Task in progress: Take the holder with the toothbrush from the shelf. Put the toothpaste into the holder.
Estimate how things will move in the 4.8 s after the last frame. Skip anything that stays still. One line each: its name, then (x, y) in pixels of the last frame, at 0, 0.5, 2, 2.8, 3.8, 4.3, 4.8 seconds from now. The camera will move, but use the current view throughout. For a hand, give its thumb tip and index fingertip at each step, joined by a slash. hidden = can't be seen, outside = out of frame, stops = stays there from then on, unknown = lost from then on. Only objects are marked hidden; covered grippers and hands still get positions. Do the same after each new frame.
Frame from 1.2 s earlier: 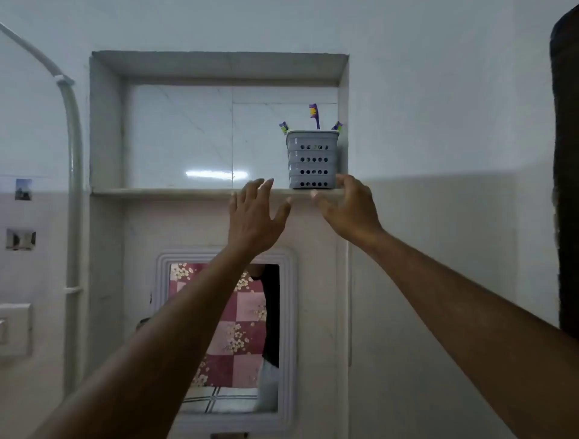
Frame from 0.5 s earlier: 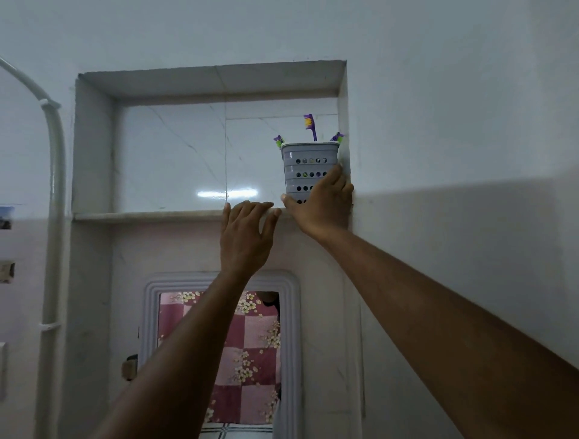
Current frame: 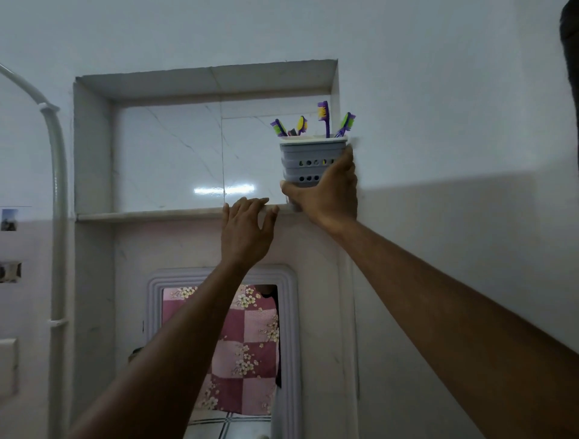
gray perforated toothbrush holder: (314, 170) (341, 313) outside outside outside outside outside
left hand: (273, 207)/(265, 199) (279, 326)/(271, 310) outside outside outside outside outside
right hand: (282, 183)/(349, 145) (302, 326)/(372, 279) outside outside outside outside outside

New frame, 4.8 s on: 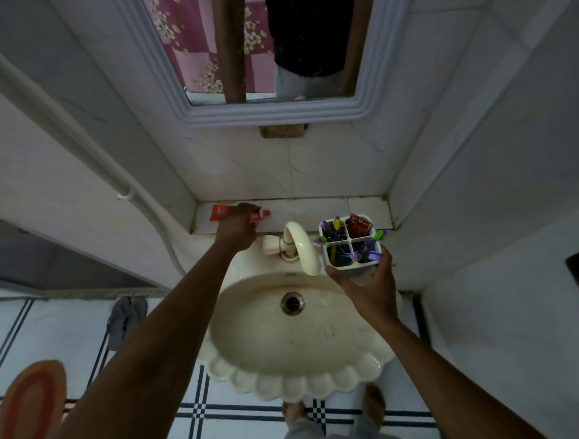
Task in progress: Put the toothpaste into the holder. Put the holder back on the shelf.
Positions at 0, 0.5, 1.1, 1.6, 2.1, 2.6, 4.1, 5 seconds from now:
gray perforated toothbrush holder: (350, 247) (351, 246) (352, 250) (360, 252) (356, 249) (367, 244) hidden hidden
red toothpaste tube with white cap: (358, 226) (358, 225) (364, 228) (367, 231) (367, 228) (379, 218) hidden hidden
orange toothpaste tube with red cap: (237, 213) (255, 206) (334, 225) (349, 255) (352, 254) (359, 240) hidden hidden
left hand: (253, 226)/(254, 210) (259, 213)/(253, 204) (321, 223)/(323, 210) (349, 252)/(339, 242) (347, 250)/(339, 248) (326, 223)/(311, 204) unknown
right hand: (328, 270)/(372, 242) (328, 271)/(372, 241) (327, 270)/(371, 240) (331, 270)/(374, 242) (323, 273)/(381, 237) (337, 261)/(388, 227) unknown

